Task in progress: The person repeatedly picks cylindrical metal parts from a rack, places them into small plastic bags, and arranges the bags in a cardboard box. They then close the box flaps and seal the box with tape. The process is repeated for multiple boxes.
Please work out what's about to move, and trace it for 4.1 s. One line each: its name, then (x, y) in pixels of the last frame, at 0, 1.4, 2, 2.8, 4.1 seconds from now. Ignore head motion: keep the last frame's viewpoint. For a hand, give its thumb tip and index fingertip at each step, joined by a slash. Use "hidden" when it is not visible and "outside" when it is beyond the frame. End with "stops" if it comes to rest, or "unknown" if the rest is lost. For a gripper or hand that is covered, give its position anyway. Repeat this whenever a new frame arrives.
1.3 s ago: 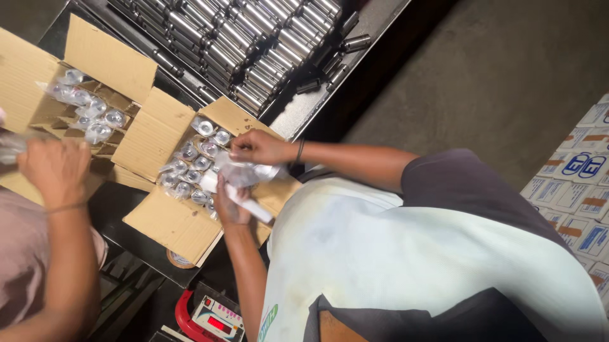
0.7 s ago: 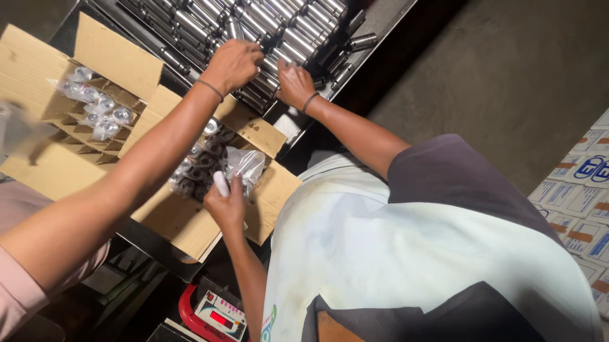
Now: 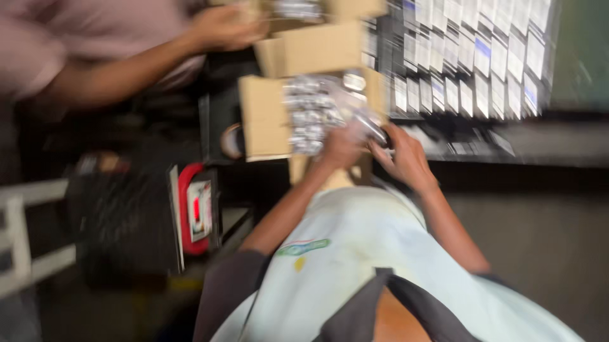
bundle of small plastic bags: (350, 131) (322, 156) (341, 153) (336, 156) (348, 134)
steel cylinder: (374, 130) (361, 131) hidden hidden hidden
clear plastic bag: (354, 106) (359, 132) hidden hidden hidden
clear plastic bag: hidden hidden (362, 163) (351, 143) (359, 131)
left hand: (365, 139)/(364, 131) (338, 146)/(337, 136) (359, 143)/(355, 142) (351, 143)/(353, 137) (357, 131)/(348, 133)
right hand: (382, 142)/(384, 131) (354, 148)/(356, 140) (365, 150)/(373, 128) (360, 151)/(357, 142) (361, 148)/(363, 130)

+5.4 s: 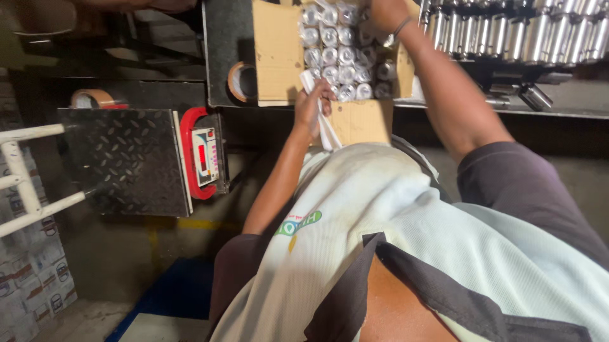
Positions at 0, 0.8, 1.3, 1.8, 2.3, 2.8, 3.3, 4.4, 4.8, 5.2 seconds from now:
white cardboard box with dividers: (345, 54) (345, 54) (345, 54) (345, 54) (345, 54) (345, 54) (345, 54) (333, 91) (339, 88) (347, 81)
bundle of small plastic bags: (318, 106) (348, 95) (350, 72) (373, 81) (324, 103) (297, 109) (293, 129) (281, 61) (318, 76) (302, 129)
steel cylinder: hidden hidden hidden (399, 83) (382, 61) hidden hidden hidden hidden hidden
clear plastic bag: hidden hidden (371, 71) (388, 59) (381, 60) hidden hidden hidden hidden hidden
left hand: (323, 82)/(327, 86) (342, 64)/(345, 57) (367, 75)/(358, 77) (388, 83)/(386, 74) (335, 84)/(338, 97) (307, 107)/(305, 114) (303, 131)/(295, 127) (296, 75)/(284, 53) (316, 75)/(315, 44) (354, 102)/(344, 81)
right hand: (361, 21)/(366, 7) (358, 70)/(362, 67) (433, 78)/(460, 54) (412, 94)/(417, 90) (379, 65)/(381, 48) unknown

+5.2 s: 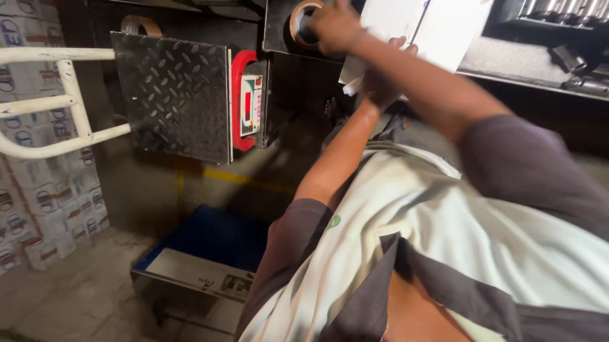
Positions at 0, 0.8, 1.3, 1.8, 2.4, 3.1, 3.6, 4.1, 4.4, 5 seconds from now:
white cardboard box with dividers: (419, 38) (406, 50) (408, 55) (405, 65) (403, 75) (438, 35) (254, 77) (204, 66) (188, 52) (347, 155)
brown tape roll: (307, 24) hidden hidden hidden (374, 112) (296, 26) stops
bundle of small plastic bags: (354, 87) (383, 80) (392, 70) (358, 92) (327, 112) (361, 117) (265, 150) (244, 162) (308, 177) (420, 203)
left hand: (420, 64)/(414, 38) (421, 76)/(407, 40) (417, 80)/(391, 67) (394, 91)/(385, 85) (341, 112)/(334, 105) (379, 72)/(384, 71) (274, 145)/(276, 141) (237, 152)/(237, 147) (174, 119)/(172, 116) (370, 183)/(368, 178)

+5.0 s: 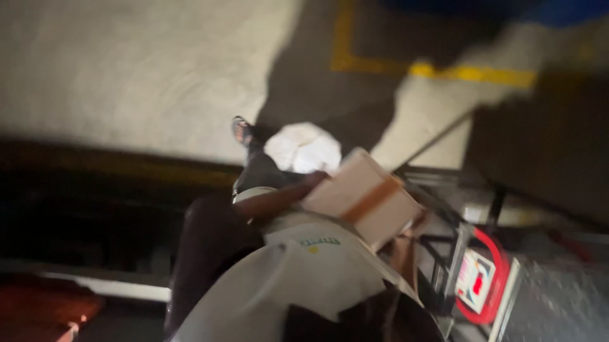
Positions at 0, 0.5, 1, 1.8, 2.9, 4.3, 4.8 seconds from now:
white cardboard box with dividers: (364, 199) (200, 96) outside hidden hidden hidden hidden
bundle of small plastic bags: (285, 166) (175, 141) (199, 105) (240, 44) (397, 220) (359, 331) (362, 337)
left hand: (338, 171)/(338, 169) (171, 120)/(190, 121) outside (212, 40)/(216, 41) (393, 237)/(394, 234) (343, 340)/outside outside
right hand: (434, 208)/(420, 197) outside/(156, 25) outside outside outside (290, 308)/(285, 317) outside

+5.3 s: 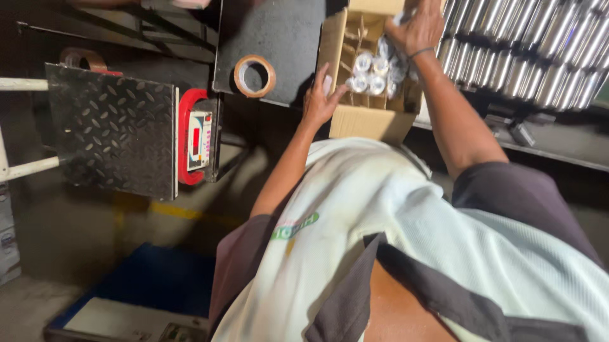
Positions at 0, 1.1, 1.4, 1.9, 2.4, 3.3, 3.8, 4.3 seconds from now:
cardboard box with dividers: (373, 65) (380, 58) (378, 61) (382, 58) (390, 73) stops
bundle of small plastic bags: (327, 85) (322, 94) (322, 97) (314, 119) (348, 110) (379, 96) (382, 84) (368, 100)
left hand: (351, 81)/(327, 53) (346, 84)/(346, 76) (347, 83)/(349, 76) (318, 94)/(322, 86) (354, 86)/(358, 76) (389, 103)/(384, 98) (395, 85)/(384, 89) (384, 90)/(384, 87)

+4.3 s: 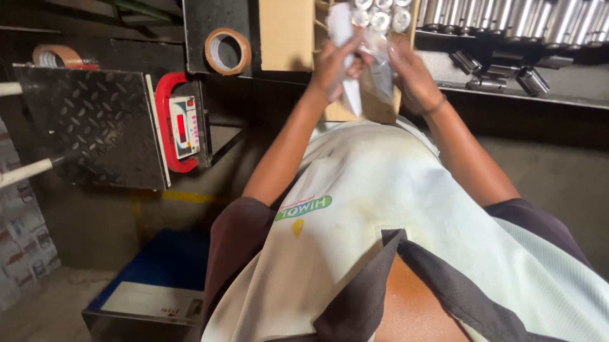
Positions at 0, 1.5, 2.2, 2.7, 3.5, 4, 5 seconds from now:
bundle of small plastic bags: (345, 57) (350, 42) (299, 94) (305, 84) (337, 54) (366, 41) (353, 43)
clear plastic bag: hidden (378, 41) (321, 59) (329, 49) hidden hidden hidden
clear plastic bag: hidden hidden hidden hidden (384, 54) (380, 51) (380, 13)
left hand: (362, 43)/(363, 40) (364, 43)/(358, 43) (295, 59)/(303, 66) (311, 58)/(312, 52) (358, 39)/(361, 35) (392, 45)/(387, 47) (363, 39)/(356, 37)
right hand: (390, 58)/(387, 52) outside (333, 69)/(331, 57) (319, 61)/(320, 42) (398, 26)/(395, 34) (378, 70)/(378, 38) (446, 16)/(439, 21)

